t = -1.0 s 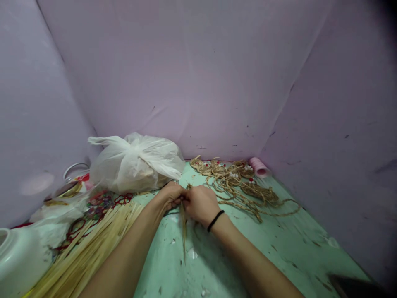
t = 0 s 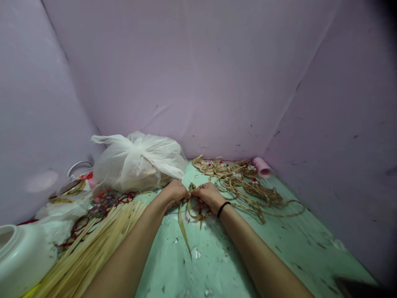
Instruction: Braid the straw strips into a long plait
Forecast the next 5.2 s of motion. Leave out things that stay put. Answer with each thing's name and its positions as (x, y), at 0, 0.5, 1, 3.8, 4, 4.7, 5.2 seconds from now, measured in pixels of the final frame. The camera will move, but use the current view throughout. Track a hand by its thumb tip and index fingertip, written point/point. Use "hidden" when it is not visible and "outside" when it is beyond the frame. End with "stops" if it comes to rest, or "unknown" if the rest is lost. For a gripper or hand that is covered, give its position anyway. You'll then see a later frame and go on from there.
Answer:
pale straw strip: hidden hidden hidden (188, 225) (204, 231) (205, 229) (212, 220)
right hand: (192, 195)/(196, 195) (193, 196)/(194, 197) (194, 195)/(195, 198) (177, 161)/(175, 168) (200, 176)/(203, 181) (197, 198)/(194, 196) (196, 195)/(195, 192)

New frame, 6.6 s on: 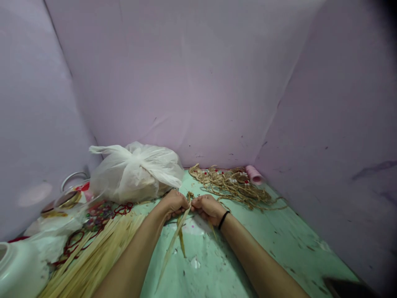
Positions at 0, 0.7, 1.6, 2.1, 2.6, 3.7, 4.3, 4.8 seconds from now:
pale straw strip: (172, 242) (169, 256) (179, 249) (178, 247) (183, 247) (203, 230) (201, 248) (202, 248)

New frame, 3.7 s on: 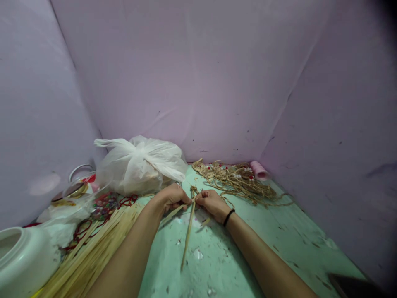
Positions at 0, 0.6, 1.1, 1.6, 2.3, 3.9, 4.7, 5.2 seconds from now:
pale straw strip: (206, 223) (203, 239) (205, 240) (209, 244) (214, 242) (222, 243) stops
long wide straw strip: hidden hidden hidden hidden hidden (130, 236) (164, 241) (166, 241)
left hand: (193, 204)/(188, 207) (189, 196)/(191, 199) (193, 202)/(193, 203) unknown

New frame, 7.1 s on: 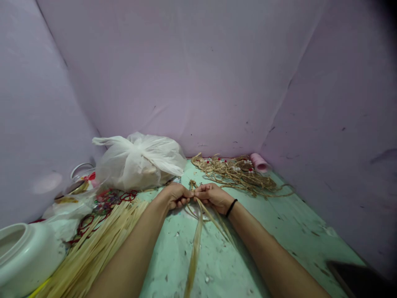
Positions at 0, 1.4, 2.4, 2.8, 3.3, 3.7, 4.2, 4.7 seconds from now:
long wide straw strip: (196, 247) (200, 250) (204, 254) (204, 253) (208, 242) (190, 224) (189, 225) (206, 235)
left hand: (192, 196)/(192, 198) (195, 198)/(192, 198) (193, 197)/(189, 196) (193, 197)/(185, 197) (189, 198)/(187, 199) (183, 200)/(183, 200) (193, 205)/(192, 207) (189, 200)/(188, 202)
right hand: (193, 197)/(196, 198) (196, 196)/(197, 199) (197, 202)/(196, 206) (197, 189)/(198, 192) (193, 201)/(193, 203) stops

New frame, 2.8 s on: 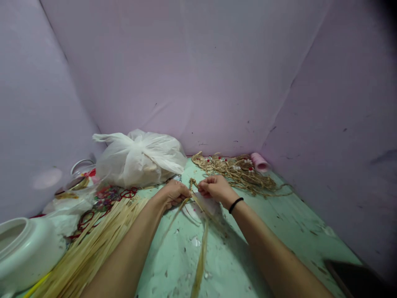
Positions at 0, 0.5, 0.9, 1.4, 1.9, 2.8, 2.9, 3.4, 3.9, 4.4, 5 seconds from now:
long wide straw strip: (203, 250) (207, 239) (190, 221) (188, 222) (206, 232) (197, 252) (191, 252) (192, 252) (193, 255) (192, 251) (190, 252)
left hand: (193, 194)/(185, 194) (189, 196)/(187, 197) (183, 197)/(183, 198) (193, 203)/(192, 204) (189, 198)/(188, 200) (190, 198)/(182, 200) (189, 198)/(183, 200) (189, 200)/(187, 202) (197, 212)/(201, 205) (192, 198)/(194, 201) (191, 202)/(189, 203)
right hand: (197, 187)/(198, 190) (193, 199)/(193, 201) (191, 197)/(192, 200) (192, 198)/(194, 198) (192, 197)/(192, 199) (189, 200)/(190, 206) (194, 191)/(194, 196) (191, 199)/(195, 202) (193, 199)/(195, 201) (190, 197)/(193, 199) (197, 202)/(198, 208)

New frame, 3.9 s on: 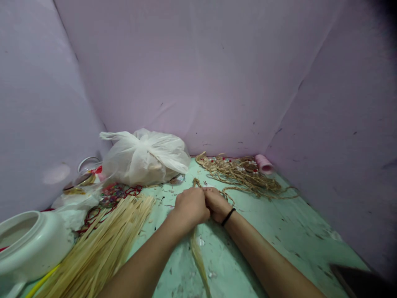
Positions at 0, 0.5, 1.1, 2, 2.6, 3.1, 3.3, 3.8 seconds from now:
straw plait with loose ends: (197, 186) (196, 192) (196, 194) stops
long wide straw strip: (197, 254) (196, 250) (195, 251) (190, 252) (187, 254) (206, 255) (206, 254) (225, 252)
left hand: (202, 211)/(206, 205) (196, 198)/(199, 201) (196, 202)/(194, 203) (197, 198)/(191, 200) (195, 211)/(195, 209) (193, 194)/(194, 198) (197, 202)/(199, 205) (200, 202)/(194, 204)
right hand: (197, 198)/(200, 200) (195, 197)/(198, 198) (202, 202)/(202, 208) (197, 199)/(196, 201) (198, 202)/(200, 203) (196, 198)/(199, 201) (197, 202)/(198, 201) (202, 205)/(203, 210)

